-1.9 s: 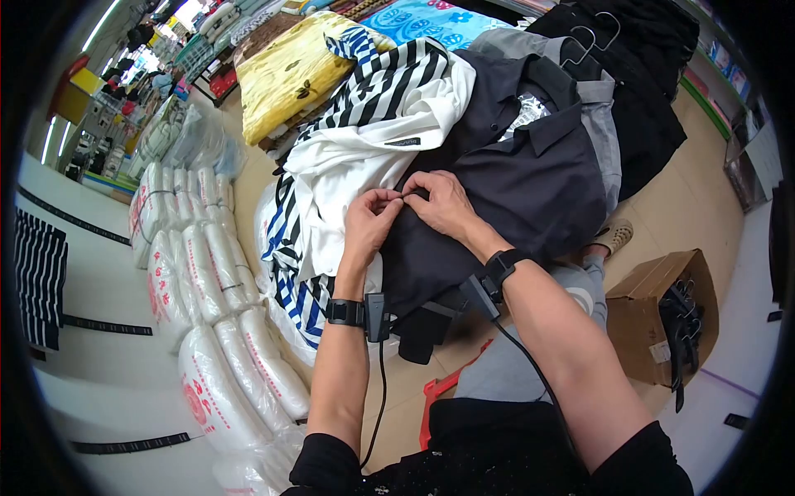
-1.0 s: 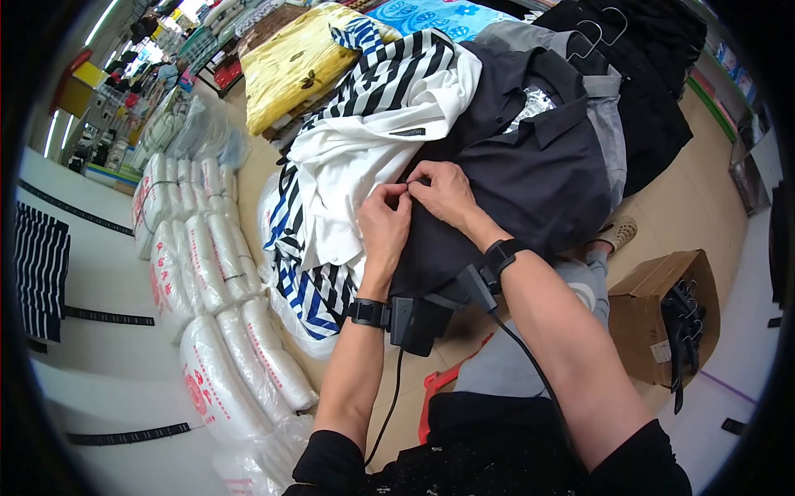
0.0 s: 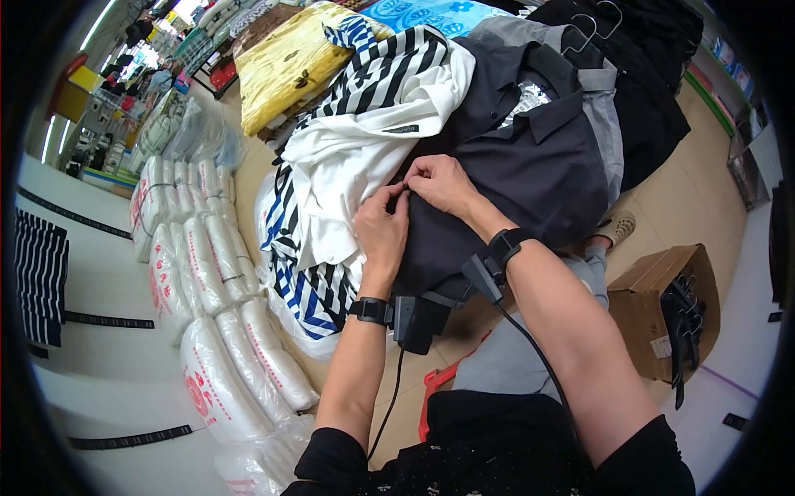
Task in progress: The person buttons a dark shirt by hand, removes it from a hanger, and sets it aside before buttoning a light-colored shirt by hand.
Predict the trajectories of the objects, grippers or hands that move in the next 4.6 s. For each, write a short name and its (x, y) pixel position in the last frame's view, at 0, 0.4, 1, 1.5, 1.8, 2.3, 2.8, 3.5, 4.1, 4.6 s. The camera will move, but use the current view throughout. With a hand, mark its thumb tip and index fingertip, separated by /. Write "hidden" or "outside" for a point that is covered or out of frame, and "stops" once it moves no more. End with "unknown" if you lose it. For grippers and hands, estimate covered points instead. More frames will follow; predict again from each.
dark charcoal button-up shirt: (507, 174) (507, 175) (501, 176) (499, 174) (496, 174) (484, 177) stops
left hand: (402, 192)/(396, 183) (402, 199)/(395, 184) (368, 210)/(366, 202) (367, 211)/(364, 208) (369, 211)/(363, 206) (364, 217)/(360, 209) (314, 226)/(331, 205) (333, 272)/(321, 246) (290, 255)/(302, 228) (366, 214)/(365, 199)
right hand: (410, 180)/(410, 182) (413, 182)/(413, 185) (416, 195)/(420, 200) (408, 195)/(418, 198) (399, 198)/(416, 197) (377, 210)/(376, 204) (387, 204)/(385, 204) stops

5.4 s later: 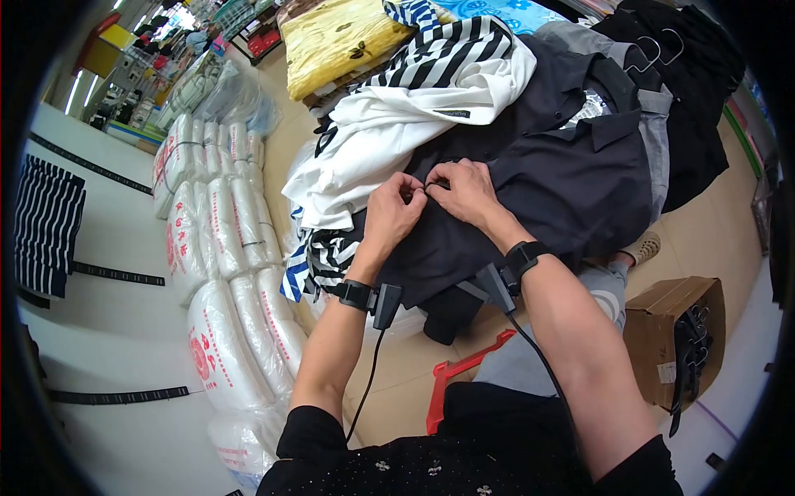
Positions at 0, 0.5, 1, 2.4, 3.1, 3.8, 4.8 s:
left hand: (419, 191)/(414, 187) (419, 192)/(417, 190) (424, 191)/(416, 186) (431, 200)/(423, 190) (422, 196)/(419, 190) (400, 205)/(398, 197) (389, 210)/(385, 208)
right hand: (431, 189)/(432, 183) (430, 190)/(434, 183) (428, 190)/(432, 184) (433, 193)/(432, 188) (433, 190)/(431, 187) (432, 195)/(435, 194) (409, 219)/(406, 210)

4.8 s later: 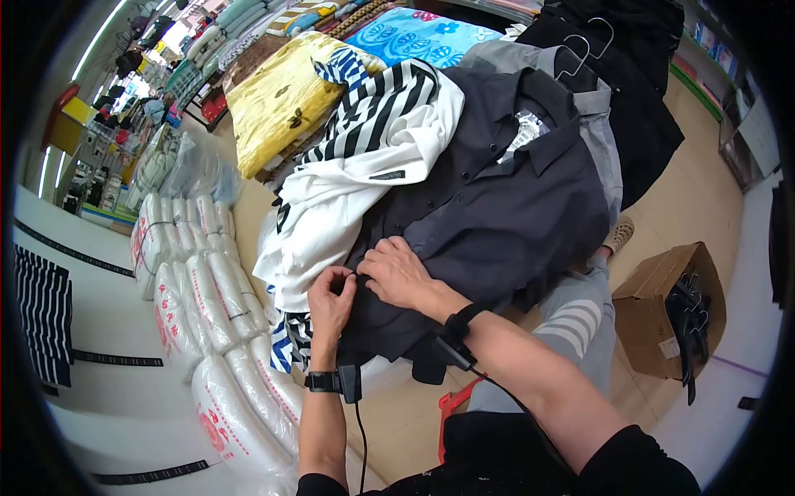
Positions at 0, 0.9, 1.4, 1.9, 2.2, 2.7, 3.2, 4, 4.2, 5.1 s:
dark charcoal button-up shirt: (470, 213) (476, 210) (475, 210) (475, 209) (473, 208) (473, 208) (472, 209) (478, 220) (475, 223) (486, 226)
left hand: (351, 277)/(347, 275) (352, 275)/(348, 273) (354, 274)/(350, 272) (358, 277)/(353, 273) (357, 278)/(352, 276) (357, 276)/(351, 278) (356, 278)/(358, 266) (362, 278)/(357, 264) (362, 279)/(356, 264) (369, 283)/(350, 263)
right hand: (371, 282)/(366, 274) (362, 269)/(361, 268) (361, 270)/(360, 266) (361, 269)/(362, 264) (360, 267)/(360, 265) (362, 269)/(362, 268) (371, 280)/(368, 273) (551, 157)/(534, 137) (556, 160)/(540, 140) (595, 213)/(589, 193)

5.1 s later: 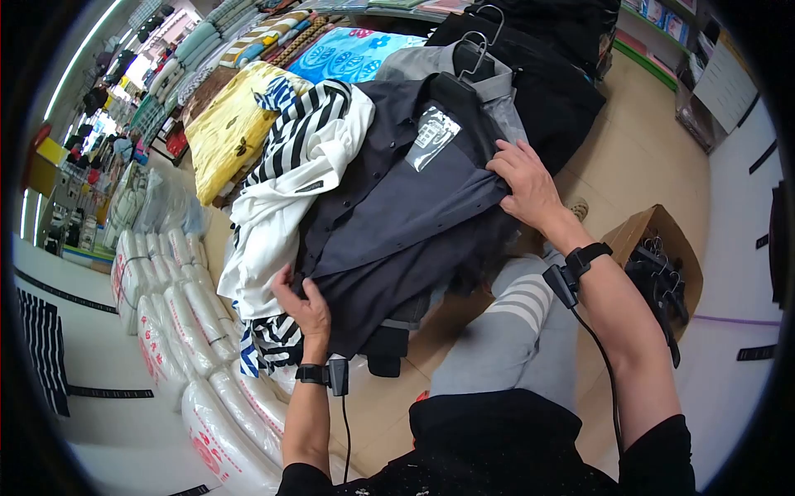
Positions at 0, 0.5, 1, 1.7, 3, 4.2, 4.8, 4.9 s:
dark charcoal button-up shirt: (397, 217) (399, 218) (399, 220) (392, 222) (392, 224) (412, 215) (418, 231) (420, 232)
black plastic hanger: (455, 93) (455, 93) (455, 93) (455, 93) (462, 94) (583, 182) (671, 268) (673, 279)
left hand: (308, 282)/(289, 266) (448, 193)/(425, 157) (438, 203)/(412, 151) (441, 205)/(409, 155) (441, 204)/(409, 154) (441, 203)/(409, 156) (513, 232)/(486, 216) (509, 221)/(492, 216)
right hand: (507, 188)/(496, 170) (517, 199)/(506, 185) (507, 222)/(518, 204) (515, 242)/(513, 202) (488, 196)/(511, 191) (612, 303)/(601, 295) (650, 339)/(638, 340) (653, 341)/(641, 344)

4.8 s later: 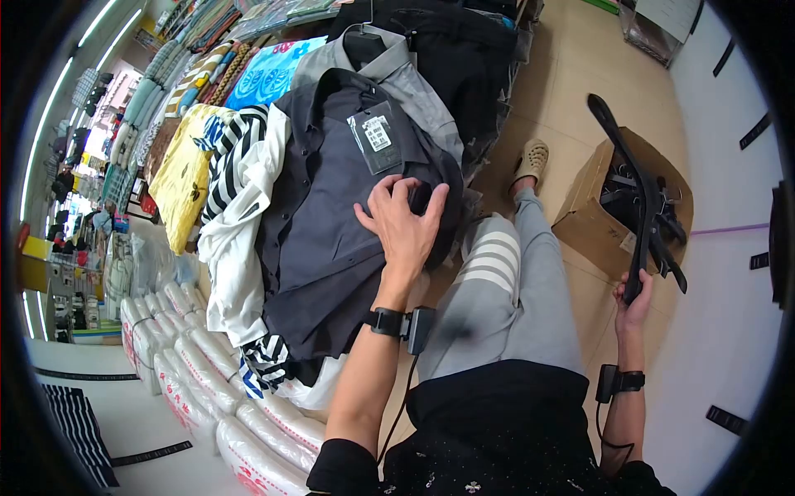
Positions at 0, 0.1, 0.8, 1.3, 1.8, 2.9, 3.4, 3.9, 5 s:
dark charcoal button-up shirt: (348, 223) (350, 223) (360, 209) (357, 210) (319, 212) (288, 223) (279, 237) (298, 240) (289, 236)
black plastic hanger: (646, 188) (652, 199) (653, 227) (645, 226) (645, 228) (648, 232) (630, 209) stops
left hand: (444, 197)/(414, 188) (437, 187)/(420, 187) (332, 193)/(342, 189) (312, 191)/(314, 180) (235, 175)/(237, 169) (298, 229)/(288, 206) (262, 237)/(213, 228) (272, 249)/(248, 235) (286, 239)/(267, 196)
right hand: (642, 270)/(630, 275) (647, 271)/(635, 277) (635, 279)/(627, 288) (631, 285)/(629, 295) (629, 289)/(629, 296) (625, 289)/(624, 295) (641, 257)/(654, 260) (639, 285)/(656, 292) (605, 297)/(603, 294)

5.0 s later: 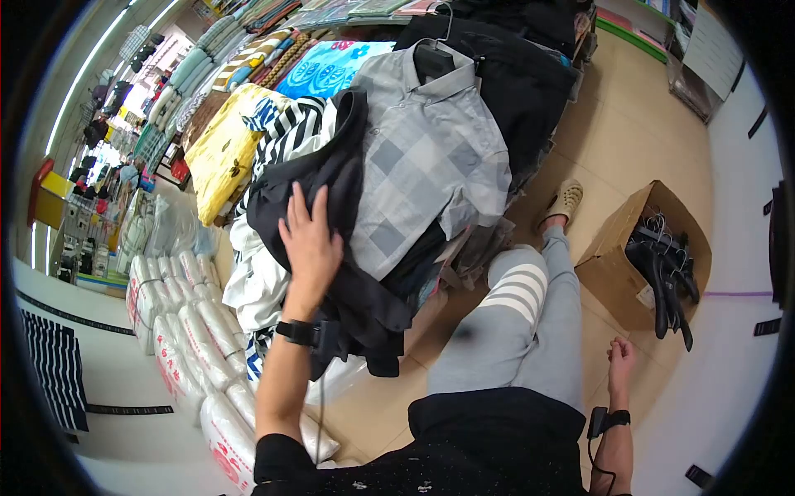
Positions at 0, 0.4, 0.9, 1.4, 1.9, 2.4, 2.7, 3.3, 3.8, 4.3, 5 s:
dark charcoal button-up shirt: (325, 229) (292, 219) (299, 225) (278, 218) (286, 218) (278, 211) stops
light gray plaid shirt: (422, 155) (422, 155) (422, 155) (422, 155) (422, 155) (422, 155) (416, 166) (404, 171) (404, 172) (406, 171) (411, 170)
left hand: (329, 232)/(320, 186) (261, 217)/(257, 181) (305, 240)/(280, 201) (249, 242)/(249, 206) (279, 227)/(271, 199) (397, 134)/(386, 121) (421, 98)/(404, 96) (415, 103)/(407, 102) (416, 107)/(412, 104) (421, 110)/(419, 110) (423, 114)/(424, 114)
right hand: (615, 341)/(614, 338) (610, 340)/(609, 336) (610, 346)/(608, 343) (608, 351)/(605, 349) (609, 343)/(607, 341) (605, 284)/(603, 279) (599, 299)/(598, 296) (498, 156)/(495, 145) (422, 107)/(422, 99) (433, 107)/(433, 103) (435, 115)/(433, 105)

